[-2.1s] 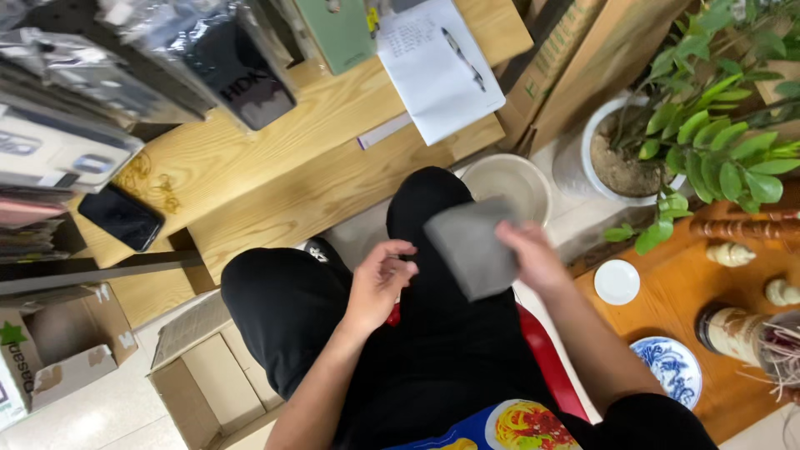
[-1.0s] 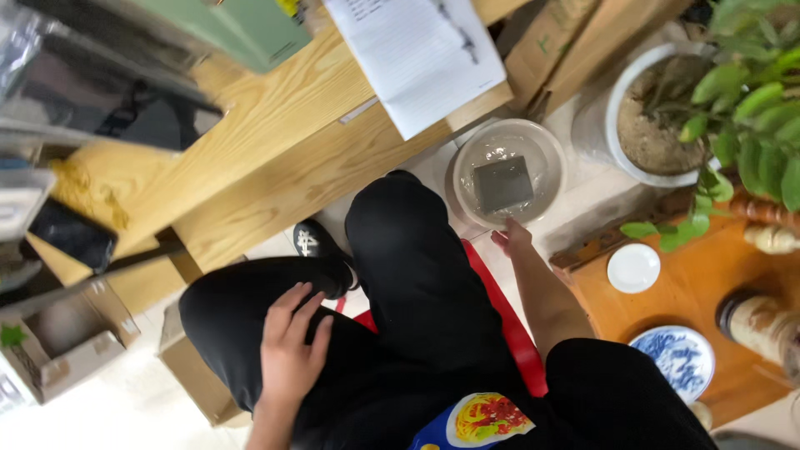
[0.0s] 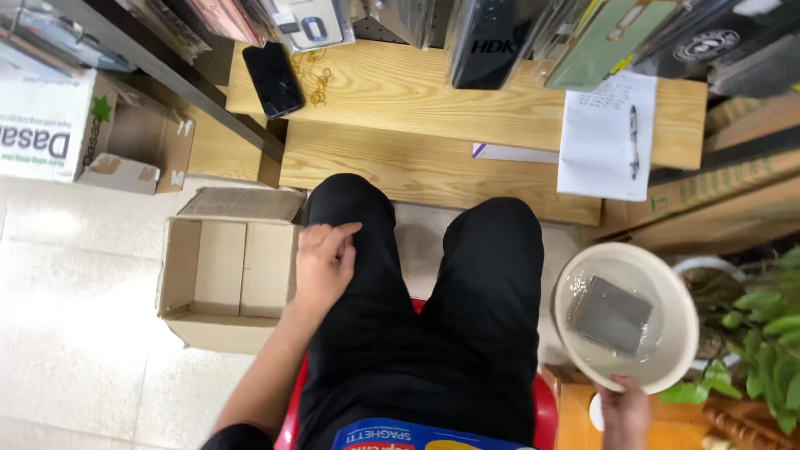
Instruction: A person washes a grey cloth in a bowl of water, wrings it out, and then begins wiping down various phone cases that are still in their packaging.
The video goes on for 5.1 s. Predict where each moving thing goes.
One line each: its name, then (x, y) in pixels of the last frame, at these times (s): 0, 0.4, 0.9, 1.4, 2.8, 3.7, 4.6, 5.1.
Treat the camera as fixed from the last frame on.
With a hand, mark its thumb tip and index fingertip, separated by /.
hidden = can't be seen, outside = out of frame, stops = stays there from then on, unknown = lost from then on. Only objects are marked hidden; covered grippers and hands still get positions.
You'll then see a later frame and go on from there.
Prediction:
grey cloth: (611, 315) (631, 296) (507, 251) (445, 249) (437, 242) (439, 235) (445, 239) (437, 241)
cream plastic bowl: (625, 318) (654, 307) (516, 241) (442, 244) stops
left hand: (345, 241)/(360, 233) (308, 273)/(332, 250) (327, 266)/(328, 241) (378, 212)/(377, 187) (418, 253)/(410, 252) (416, 208)/(402, 208) (449, 222)/(452, 226) (435, 204)/(432, 206)
right hand: (616, 375)/(620, 374) (672, 404)/(692, 381) (562, 319)/(574, 310) (481, 303)/(487, 293) (438, 231)/(441, 233) (448, 219)/(464, 226) (457, 201)/(451, 213) (443, 215)/(438, 225)

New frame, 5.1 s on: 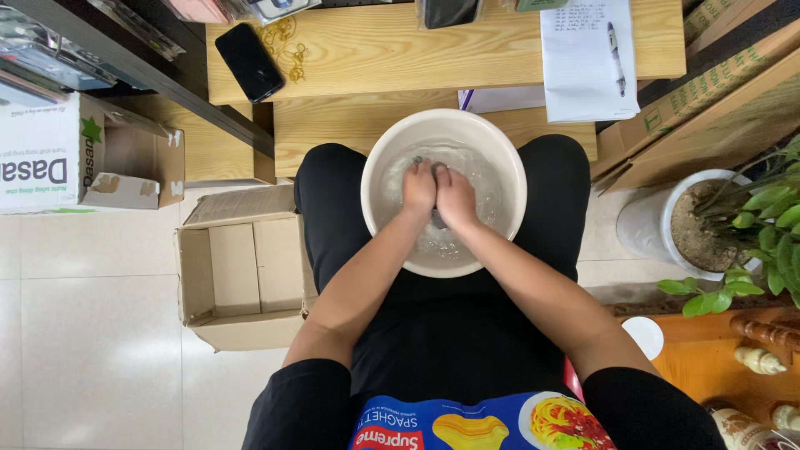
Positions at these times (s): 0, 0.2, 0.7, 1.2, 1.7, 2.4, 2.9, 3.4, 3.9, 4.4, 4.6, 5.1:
grey cloth: (436, 198) (436, 197) (437, 194) (428, 191) (433, 192) (436, 180) (443, 189) (438, 199) (433, 198) (439, 193) (439, 186) (447, 189)
left hand: (429, 159)/(426, 165) (433, 158)/(431, 167) (429, 173)/(416, 177) (422, 159)/(422, 171) (424, 166)/(431, 179) (406, 177)/(405, 164) (431, 186)/(414, 180) (435, 159)/(443, 168) (445, 167)/(449, 182) (432, 159)/(424, 163) (425, 169)/(420, 179) (440, 161)/(438, 173)
right hand: (439, 169)/(435, 182) (438, 162)/(439, 180) (452, 168)/(457, 179) (429, 170)/(432, 188) (432, 157)/(436, 178) (453, 194)/(466, 176) (463, 165)/(462, 166) (439, 164)/(440, 184) (432, 168)/(426, 185) (442, 162)/(446, 183) (440, 184)/(455, 178) (455, 149)/(450, 158)

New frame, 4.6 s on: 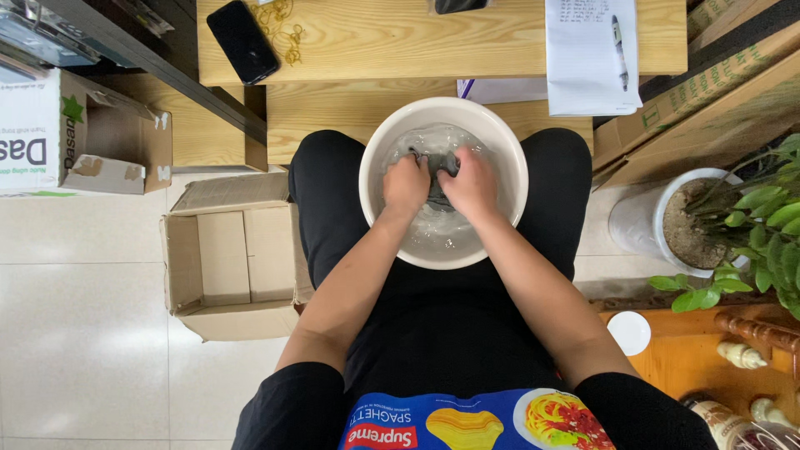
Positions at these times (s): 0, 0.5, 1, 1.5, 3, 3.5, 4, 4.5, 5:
left hand: (425, 159)/(419, 170) (440, 151)/(437, 164) (427, 146)/(434, 158) (426, 153)/(419, 159) (447, 159)/(421, 164) (438, 163)/(426, 164) (439, 146)/(447, 162) (446, 158)/(451, 173) (427, 144)/(415, 160)
right hand: (439, 176)/(455, 170) (456, 139)/(450, 149) (438, 158)/(434, 179) (439, 168)/(460, 175) (443, 175)/(468, 175) (456, 152)/(452, 153) (450, 149)/(445, 165) (454, 141)/(448, 154) (461, 145)/(466, 163)

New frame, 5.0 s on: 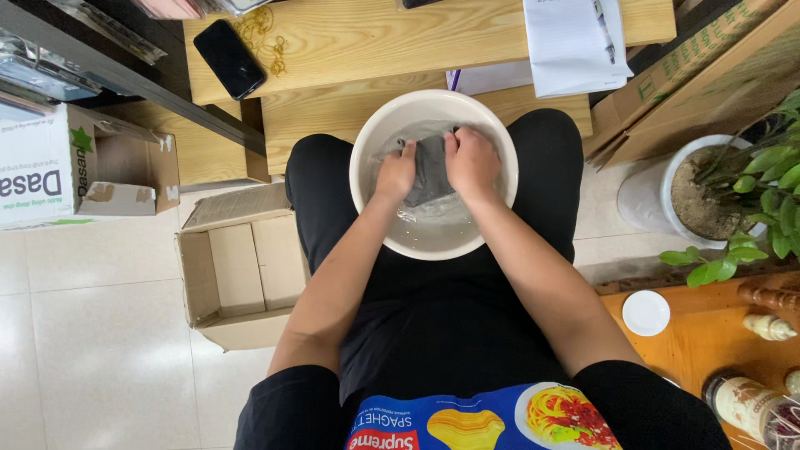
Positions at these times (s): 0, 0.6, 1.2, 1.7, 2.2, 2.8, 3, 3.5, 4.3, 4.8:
grey cloth: (430, 169) (432, 169) (428, 174) (432, 175) (434, 174) (450, 154) (404, 158) (413, 167) (430, 177) (428, 175)
left hand: (412, 139)/(405, 156) (408, 157)/(399, 165) (417, 137)/(433, 142) (423, 156)/(408, 161) (414, 178)/(399, 164) (414, 157)/(414, 152) (385, 131)/(430, 145) (392, 161)/(410, 153) (415, 185)/(384, 161) (423, 143)/(420, 150)
right hand: (447, 137)/(455, 154) (464, 134)/(467, 144) (435, 118)/(438, 138) (438, 151)/(456, 158) (443, 153)/(456, 148) (442, 103)/(456, 110) (397, 152)/(400, 148) (441, 127)/(443, 143) (448, 171)/(469, 155) (434, 126)/(432, 138)

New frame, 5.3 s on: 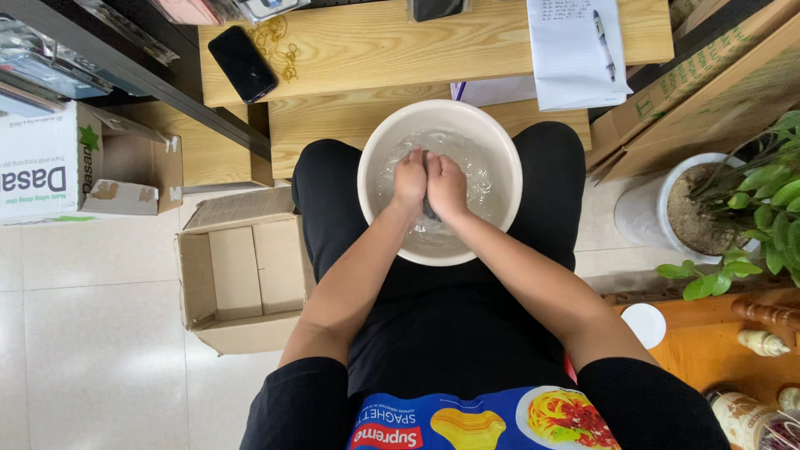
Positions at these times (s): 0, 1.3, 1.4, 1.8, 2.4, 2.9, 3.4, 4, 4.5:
grey cloth: (428, 189) (435, 181) (433, 185) (430, 183) (432, 178) (426, 173) (433, 179) stops
left hand: (439, 153)/(450, 164) (434, 147)/(441, 166) (432, 146)/(439, 163) (424, 142)/(430, 161) (420, 182)/(409, 175) (418, 143)/(432, 148) (427, 143)/(439, 147) (430, 172)/(408, 165) (431, 137)/(442, 152)
right hand: (428, 155)/(427, 175) (438, 145)/(440, 164) (436, 147)/(436, 166) (435, 158)/(436, 179) (444, 170)/(451, 163) (432, 134)/(441, 155) (431, 138)/(431, 162) (441, 162)/(453, 156) (447, 142)/(437, 162)

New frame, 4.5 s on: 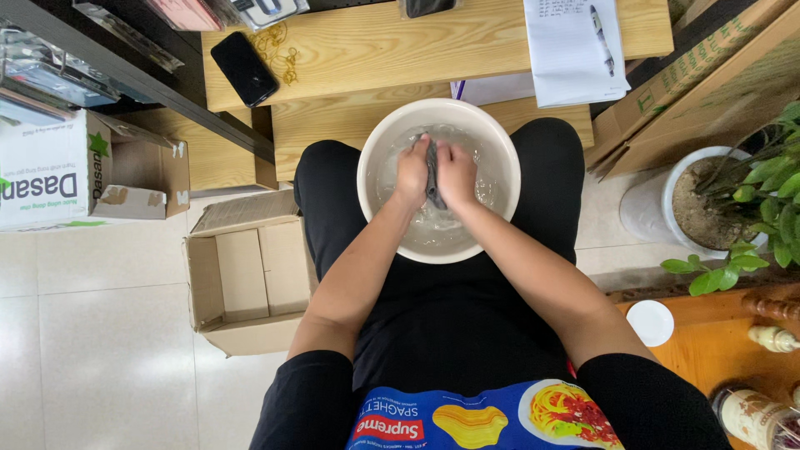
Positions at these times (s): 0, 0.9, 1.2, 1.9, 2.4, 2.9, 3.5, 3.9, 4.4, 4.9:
grey cloth: (432, 175) (439, 165) (432, 164) (427, 172) (430, 177) (440, 180) (449, 151) (455, 138) (441, 151) (436, 171)
left hand: (428, 136)/(440, 150) (414, 144)/(415, 156) (419, 171)/(408, 167) (422, 137)/(434, 152) (415, 134)/(427, 150) (430, 188)/(422, 164) (439, 187)/(439, 129) (431, 151)/(426, 131) (434, 147)/(449, 123) (421, 162)/(437, 138)
right hand: (444, 140)/(435, 161) (467, 131)/(459, 148) (437, 157)/(449, 150) (425, 150)/(425, 163) (429, 165)/(432, 178) (445, 165)/(456, 168) (435, 99)/(450, 115) (482, 104)/(490, 123) (455, 149)/(453, 107) (428, 186)/(427, 186)

